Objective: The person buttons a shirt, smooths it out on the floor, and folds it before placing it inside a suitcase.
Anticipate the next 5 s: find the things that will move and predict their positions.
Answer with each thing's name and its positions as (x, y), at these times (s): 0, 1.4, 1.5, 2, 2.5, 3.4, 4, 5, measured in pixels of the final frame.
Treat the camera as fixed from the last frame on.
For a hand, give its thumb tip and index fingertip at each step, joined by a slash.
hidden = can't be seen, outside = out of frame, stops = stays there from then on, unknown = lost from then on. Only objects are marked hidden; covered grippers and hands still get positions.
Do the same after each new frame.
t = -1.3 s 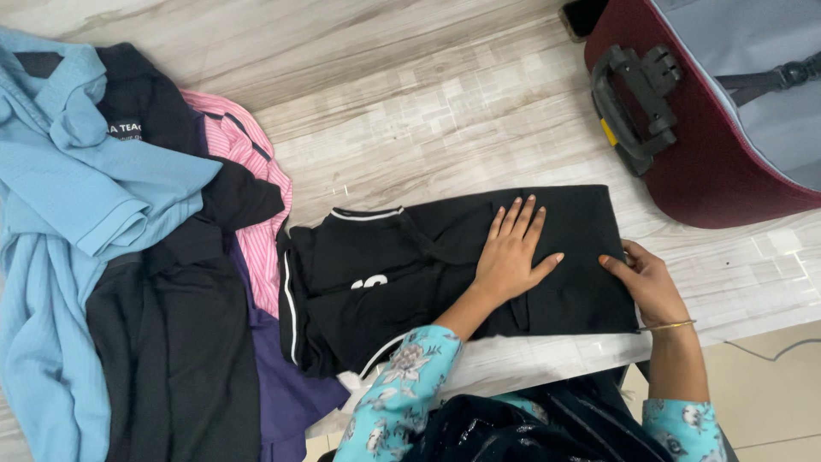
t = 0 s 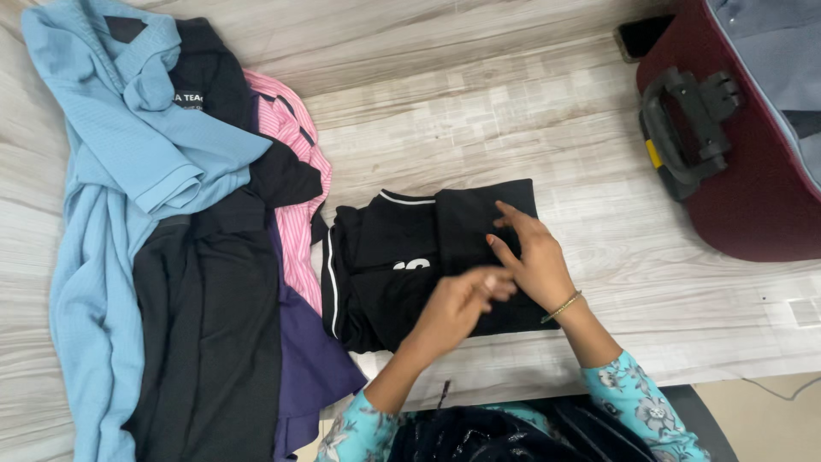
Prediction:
black polo shirt with white trim: (436, 263) (474, 249) (450, 254) (412, 254) (426, 252) (489, 227) (482, 235) outside
left hand: (493, 284)/(507, 280) (549, 350)/(500, 282) (523, 344)/(480, 290) (431, 308)/(449, 302) (438, 291)/(474, 282) (476, 299)/(484, 279) (431, 220)/(427, 224) outside
right hand: (489, 243)/(499, 202) (543, 233)/(548, 197) (500, 243)/(512, 194) (441, 254)/(438, 228) (457, 243)/(456, 235) (498, 297)/(495, 257) (529, 249)/(540, 235) outside

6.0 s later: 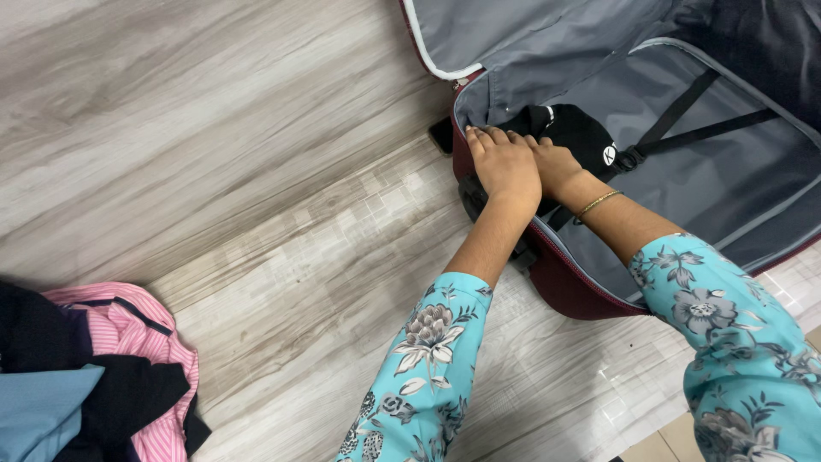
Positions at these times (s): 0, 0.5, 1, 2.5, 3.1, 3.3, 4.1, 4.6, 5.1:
black polo shirt with white trim: (564, 144) (566, 149) (552, 156) (500, 216) stops
light blue zip-collar polo shirt: (39, 411) (39, 411) (39, 411) (39, 411) outside (16, 444) (4, 442) (448, 299) (322, 225)
left hand: (524, 166)/(506, 132) (510, 152)/(490, 99) (486, 177)/(476, 121) (283, 427)/(274, 409) (25, 431)/outside (9, 434)/outside outside outside outside
right hand: (515, 177)/(504, 141) (512, 191)/(507, 160) (492, 195)/(484, 167) (306, 402)/(288, 370) (304, 414)/(283, 378) outside outside (405, 414)/(372, 359) (514, 58)/(466, 34)

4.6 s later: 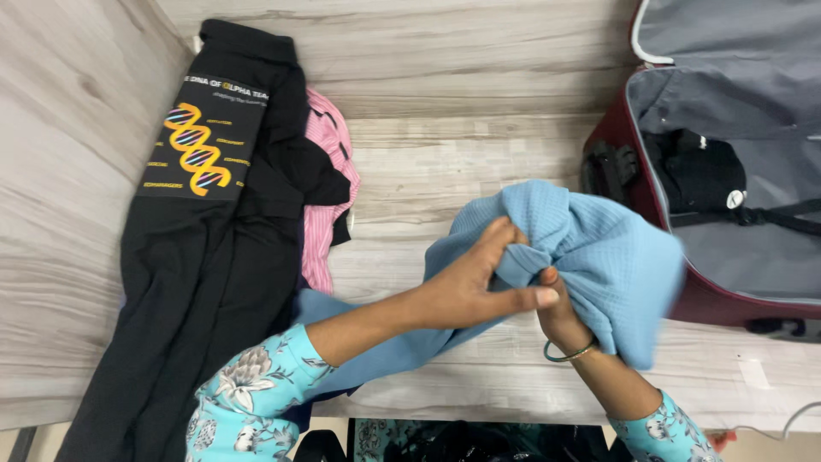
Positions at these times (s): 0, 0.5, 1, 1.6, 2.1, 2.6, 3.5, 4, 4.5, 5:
light blue zip-collar polo shirt: (539, 263) (477, 147) (433, 243) (453, 282) (460, 321) (463, 329) (460, 371) (474, 376) (475, 317) (460, 307)
left hand: (547, 299)/(535, 240) (133, 24)/outside (426, 264)/(409, 225) (438, 259)/(411, 226) (432, 319)/(415, 280) (440, 241)/(425, 207) (440, 306)/(434, 276) (409, 357)/(446, 279) (414, 180)/(422, 130) (447, 276)/(424, 237)
right hand: (549, 257)/(514, 231) outside (467, 250)/(474, 212) (503, 255)/(512, 260) (494, 307)/(507, 267) (504, 242)/(516, 197) (523, 328)/(519, 299) (551, 316)/(550, 298) (603, 178)/(619, 148) (513, 233)/(532, 207)

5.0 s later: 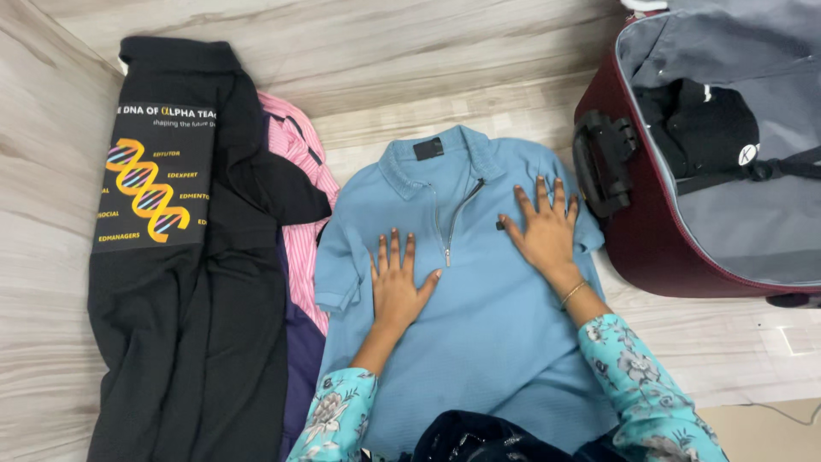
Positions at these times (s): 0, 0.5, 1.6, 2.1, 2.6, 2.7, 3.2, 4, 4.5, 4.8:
light blue zip-collar polo shirt: (464, 289) (467, 297) (469, 308) (470, 305) (468, 298) (466, 298) (467, 295) (466, 284) (466, 286) (469, 299)
left hand: (439, 277)/(409, 238) (459, 290)/(421, 250) (464, 291)/(448, 277) (462, 289)/(452, 272) (457, 288)/(454, 277) stops
right hand: (503, 220)/(519, 188) (499, 241)/(497, 219) (461, 277)/(454, 263) (463, 269)/(463, 264) (461, 258)/(465, 253) (459, 251)/(466, 249) (456, 221)/(464, 223) (453, 190)/(462, 192) (451, 189)/(459, 185) (451, 244)/(455, 208)

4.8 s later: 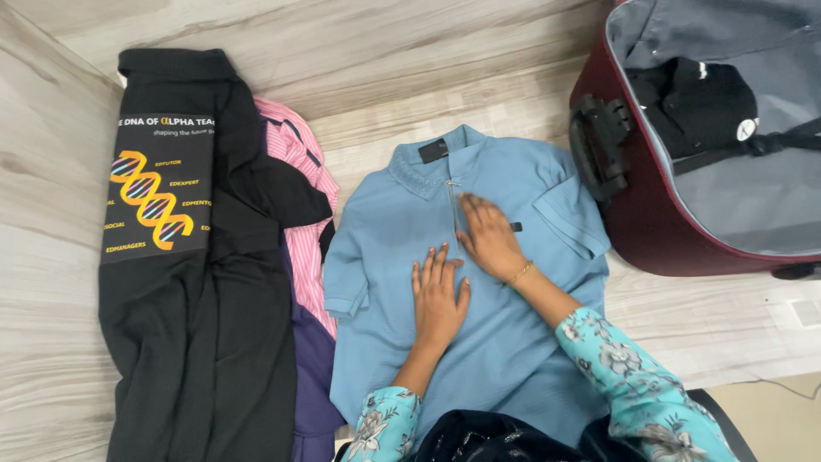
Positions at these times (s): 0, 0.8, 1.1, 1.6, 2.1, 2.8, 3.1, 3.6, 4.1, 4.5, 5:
light blue zip-collar polo shirt: (477, 282) (477, 282) (477, 282) (477, 282) (473, 292) (515, 262) (509, 306) (510, 308) (507, 309) (511, 311) (510, 287)
maroon suitcase with gray lining: (708, 139) (743, 124) (741, 125) (762, 120) (742, 100) stops
left hand: (466, 282)/(459, 266) (471, 298)/(465, 283) (469, 300)/(463, 285) (469, 302)/(463, 286) (378, 214)/(346, 187) (415, 148)/(398, 133) (427, 215)/(410, 201) (429, 219)/(410, 208) (429, 225)/(409, 214) (430, 225)/(409, 210) (435, 136)/(437, 133)
right hand: (459, 234)/(461, 198) (574, 175)/(603, 137) (587, 169)/(617, 136) (654, 152)/(692, 126) (557, 190)/(583, 174) (644, 243)/(634, 231) (557, 219)/(570, 212) (492, 274)/(535, 199) (478, 283)/(488, 260) (510, 266)/(528, 240) (638, 224)/(641, 217)

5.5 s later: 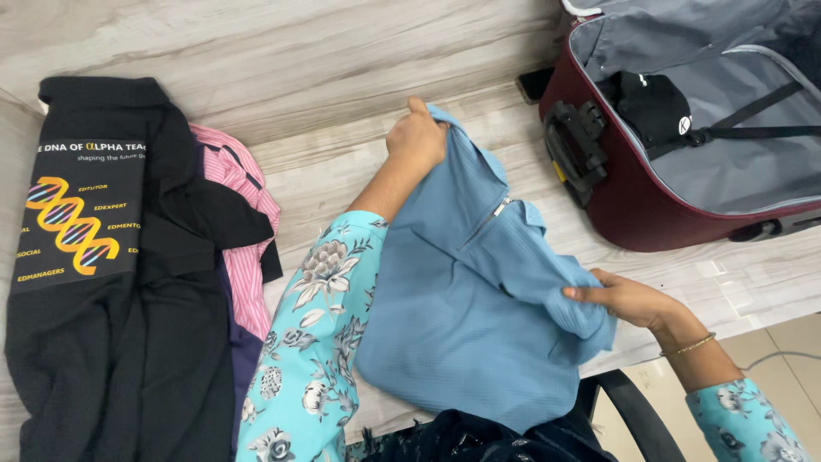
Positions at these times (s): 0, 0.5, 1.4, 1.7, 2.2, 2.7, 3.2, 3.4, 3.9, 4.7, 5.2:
light blue zip-collar polo shirt: (475, 289) (625, 182) (368, 266) (361, 264) (373, 260) (396, 270) (406, 270) (408, 272) (417, 270) (396, 258) (396, 249)
left hand: (448, 117)/(412, 103) outside/(498, 1) (312, 175)/(301, 164) (419, 273)/(404, 241) (379, 261)/(368, 240) (403, 294)/(401, 269) (405, 301)/(399, 277) (405, 299)/(399, 275) (408, 284)/(397, 261) (376, 263)/(364, 242) (377, 263)/(364, 242)
right hand: (569, 286)/(567, 281) (807, 135)/(813, 101) (385, 314)/(372, 294) (493, 300)/(516, 264) (507, 254)/(511, 248) (515, 340)/(519, 320) (462, 179)/(488, 162) (435, 202)/(447, 172) (454, 228)/(460, 194) (480, 256)/(508, 240) (506, 279)/(507, 262)

